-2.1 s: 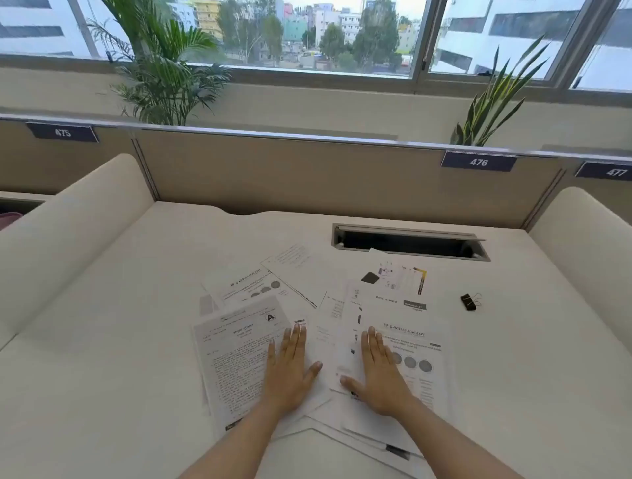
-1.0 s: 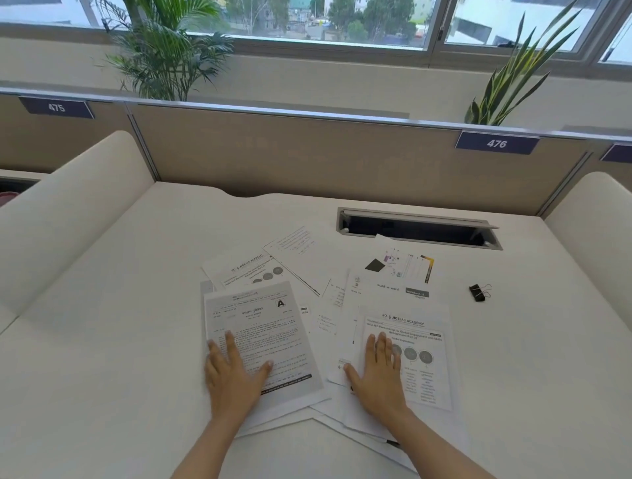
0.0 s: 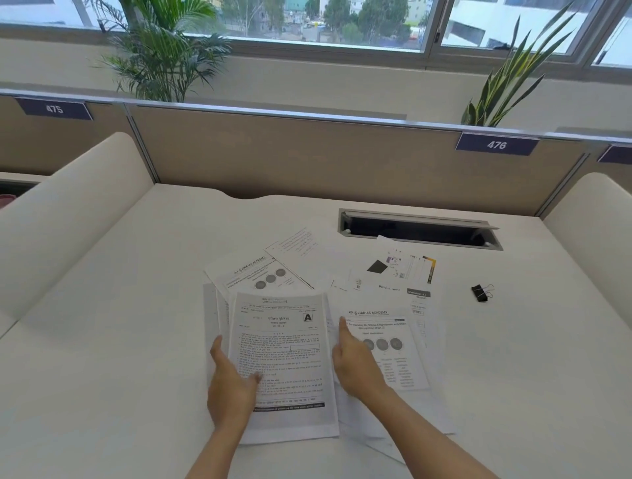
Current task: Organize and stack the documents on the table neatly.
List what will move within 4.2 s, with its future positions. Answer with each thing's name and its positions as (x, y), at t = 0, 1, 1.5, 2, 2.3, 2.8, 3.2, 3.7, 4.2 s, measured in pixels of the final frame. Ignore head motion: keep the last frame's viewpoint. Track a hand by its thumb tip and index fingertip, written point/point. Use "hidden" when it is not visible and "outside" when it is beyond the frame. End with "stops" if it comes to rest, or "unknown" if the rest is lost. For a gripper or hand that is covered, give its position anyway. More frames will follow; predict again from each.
paper stack with 'A' cover page: (282, 359) (308, 351) (340, 366) (346, 359) (345, 338) (359, 277) (359, 293) (374, 293) (366, 320)
left hand: (261, 374)/(222, 338) (277, 344)/(263, 328) (330, 362)/(291, 328) (323, 349)/(313, 332) (317, 330)/(314, 313) (315, 287)/(313, 272) (320, 286)/(320, 281) (293, 304)/(276, 300) (274, 367)/(225, 331)
right hand: (337, 345)/(345, 314) (375, 347)/(412, 330) (367, 357)/(413, 337) (364, 356)/(391, 330) (375, 343)/(405, 323) (408, 293)/(406, 290) (401, 306)/(400, 294) (421, 298)/(413, 297) (408, 319)/(403, 322)

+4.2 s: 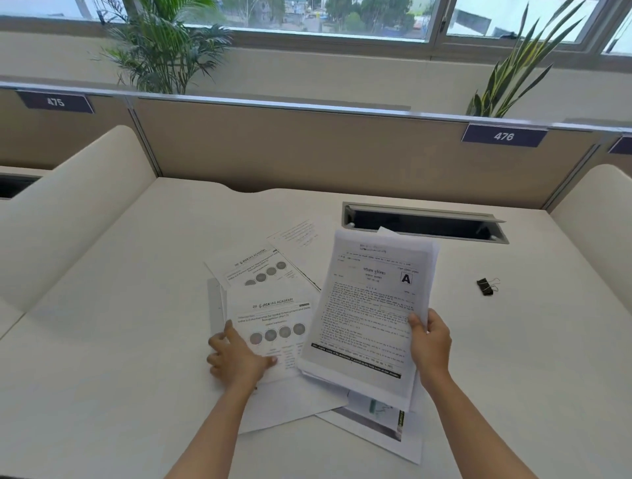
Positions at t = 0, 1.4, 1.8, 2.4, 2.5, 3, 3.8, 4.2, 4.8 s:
paper stack with 'A' cover page: (370, 314) (313, 332) (355, 351) (367, 360) (368, 359) (313, 321) (286, 314) (283, 313) (266, 308)
chart sheet with red lettering: (380, 420) (382, 368) (412, 402) hidden hidden hidden hidden hidden hidden
sheet with dark stripe: hidden (362, 251) (362, 251) (362, 251) (362, 251) (362, 251) (352, 233) (350, 234) (345, 249)
left hand: (279, 360)/(230, 324) (287, 318)/(283, 304) (331, 334)/(323, 320) (346, 339)/(327, 322) (345, 341)/(337, 329) (289, 307)/(286, 298) (259, 304)/(254, 296) (256, 304)/(250, 297) (234, 308)/(230, 302)
right hand: (413, 313)/(408, 315) (389, 338)/(425, 332) (387, 338)/(422, 328) (396, 357)/(417, 333) (393, 354)/(411, 336) (383, 307)/(395, 290) (365, 287)/(368, 261) (370, 283)/(353, 263) (349, 296)/(345, 300)

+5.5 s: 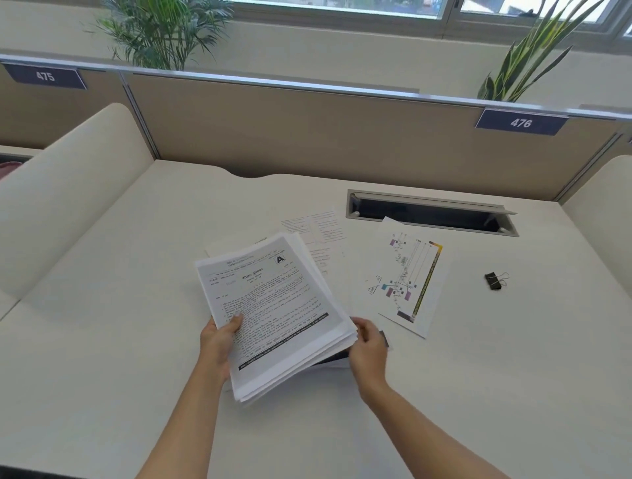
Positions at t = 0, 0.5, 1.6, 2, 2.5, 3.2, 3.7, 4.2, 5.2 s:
paper stack with 'A' cover page: (276, 311) (321, 309) (325, 308) (325, 306) (339, 303) (328, 305) (334, 290) (342, 270) (352, 280)
worksheet with gray circles: (284, 283) (284, 283) (263, 266) (265, 265) (273, 282) hidden hidden hidden hidden
left hand: (243, 314)/(239, 308) (297, 293)/(281, 287) (279, 311)/(224, 294) (268, 303)/(257, 295) (267, 318)/(265, 307) (307, 323)/(297, 311) (300, 314)/(298, 302) (298, 264)/(287, 255) (299, 271)/(303, 272)
right hand: (356, 331)/(346, 322) (354, 330)/(388, 309) (350, 337)/(380, 310) (355, 336)/(372, 317) (389, 310)/(388, 300) (372, 325)/(372, 313) (368, 305)/(376, 295) (396, 281)/(395, 267) (400, 290)/(391, 283)

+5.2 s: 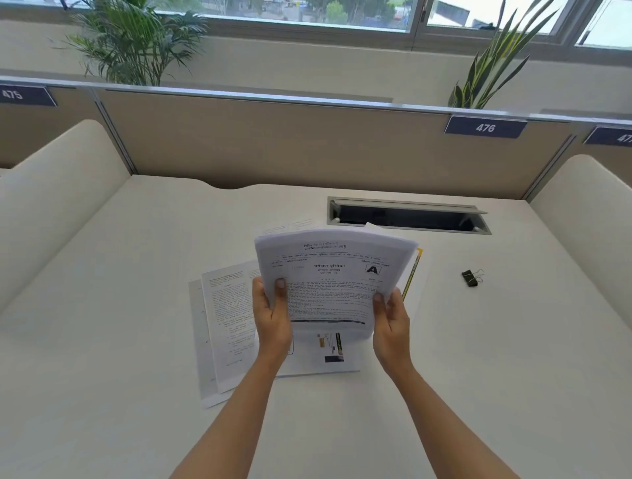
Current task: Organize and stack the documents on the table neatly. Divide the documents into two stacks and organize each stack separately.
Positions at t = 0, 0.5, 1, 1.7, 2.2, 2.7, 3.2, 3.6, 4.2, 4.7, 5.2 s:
paper stack with 'A' cover page: (331, 284) (331, 284) (370, 300) (398, 332) (389, 329) (365, 331) (388, 343) (393, 345) (402, 345) (391, 346) (407, 350)
paper stack with colorful chart cover: (318, 354) (318, 354) (289, 316) (305, 318) (302, 314) (295, 310) (292, 305) (276, 317) (250, 327) (247, 317) (263, 313)
colorful chart sheet: (414, 275) (414, 275) (414, 275) (414, 275) (414, 275) (414, 275) (414, 275) (414, 275) (382, 259) (337, 266) (353, 263)
two-column text sheet: (296, 237) (296, 237) (296, 237) (296, 237) (296, 237) (297, 233) (295, 219) (284, 233) (252, 247) (260, 243) (282, 239)
left hand: (279, 279)/(282, 279) (283, 291)/(287, 285) (268, 316)/(222, 312) (290, 339)/(227, 308) (285, 334)/(227, 312) (293, 316)/(282, 311) (262, 311)/(261, 310) (243, 317)/(241, 320) (216, 326)/(216, 333) (206, 325)/(207, 322) (222, 317)/(225, 320)
right hand: (378, 291)/(369, 286) (375, 306)/(370, 293) (420, 311)/(409, 304) (447, 340)/(449, 331) (429, 337)/(438, 326) (406, 329)/(408, 315) (436, 340)/(436, 326) (419, 333)/(432, 314) (318, 325)/(326, 299) (317, 333)/(309, 327) (335, 336)/(342, 318)

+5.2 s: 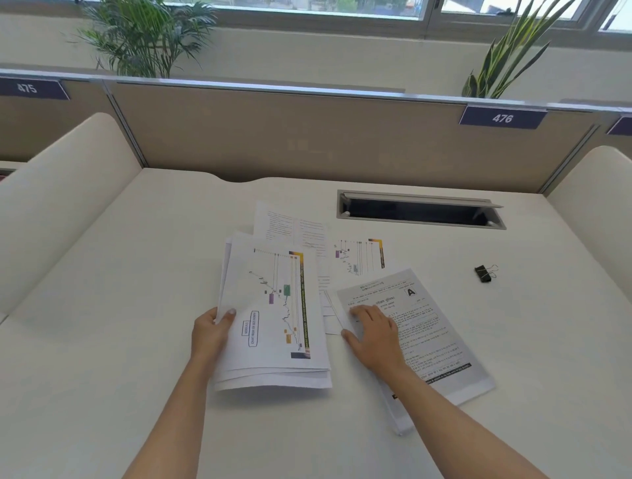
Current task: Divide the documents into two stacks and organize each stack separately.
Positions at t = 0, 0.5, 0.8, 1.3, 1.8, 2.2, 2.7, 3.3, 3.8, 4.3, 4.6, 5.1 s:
paper stack with colorful chart cover: (274, 306) (293, 308) (283, 301) (256, 295) (277, 275) (286, 276) (305, 275) (306, 284) (312, 279) (301, 281) (299, 280) (328, 272)
two-column text sheet: (294, 232) (308, 235) (303, 221) (287, 199) (346, 202) (367, 264) (374, 260) hidden hidden hidden hidden hidden
left hand: (233, 310)/(236, 313) (268, 307)/(264, 301) (252, 310)/(251, 303) (225, 306)/(224, 302) (244, 291)/(246, 287) (251, 292)/(252, 287) (268, 292)/(269, 286) (270, 281)/(260, 280) (265, 277)/(264, 272) (258, 285)/(260, 281) (263, 293)/(262, 285) (296, 278)/(290, 274)
right hand: (345, 330)/(352, 312) (347, 329)/(353, 310) (349, 329)/(354, 311) (335, 296)/(344, 279) (359, 270)/(361, 253) (368, 305)/(362, 282) (360, 294)/(351, 287) (349, 287)/(348, 270) (360, 283)/(359, 267) (352, 296)/(345, 286) (343, 305)/(340, 292) (365, 296)/(377, 272)

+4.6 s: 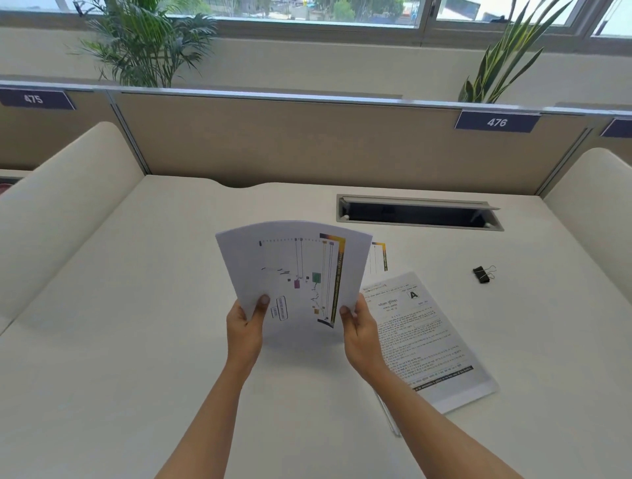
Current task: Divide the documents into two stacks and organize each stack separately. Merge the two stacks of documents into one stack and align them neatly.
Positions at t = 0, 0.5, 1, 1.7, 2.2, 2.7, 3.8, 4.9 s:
paper stack with 'A' cover page: (420, 346) (420, 346) (420, 346) (410, 417) (404, 361) (407, 332) (374, 328) (358, 321)
paper stack with colorful chart cover: (298, 281) (327, 274) (391, 320) (401, 340) (398, 343) (403, 324) (373, 320) (357, 315)
colorful chart sheet: (379, 257) (379, 257) (379, 257) (379, 257) (379, 257) (354, 264) hidden hidden
left hand: (264, 294)/(263, 287) (295, 279)/(290, 276) (359, 327)/(349, 314) (403, 364)/(357, 338) (386, 352)/(348, 334) (343, 315)/(333, 293) (330, 358)/(321, 338) (329, 310)/(333, 304)
right hand: (343, 306)/(339, 292) (364, 297)/(375, 273) (436, 320)/(436, 311) (437, 339)/(448, 323) (434, 345)/(445, 336) (454, 320)/(455, 310) (399, 334)/(418, 323) (389, 330)/(405, 319)

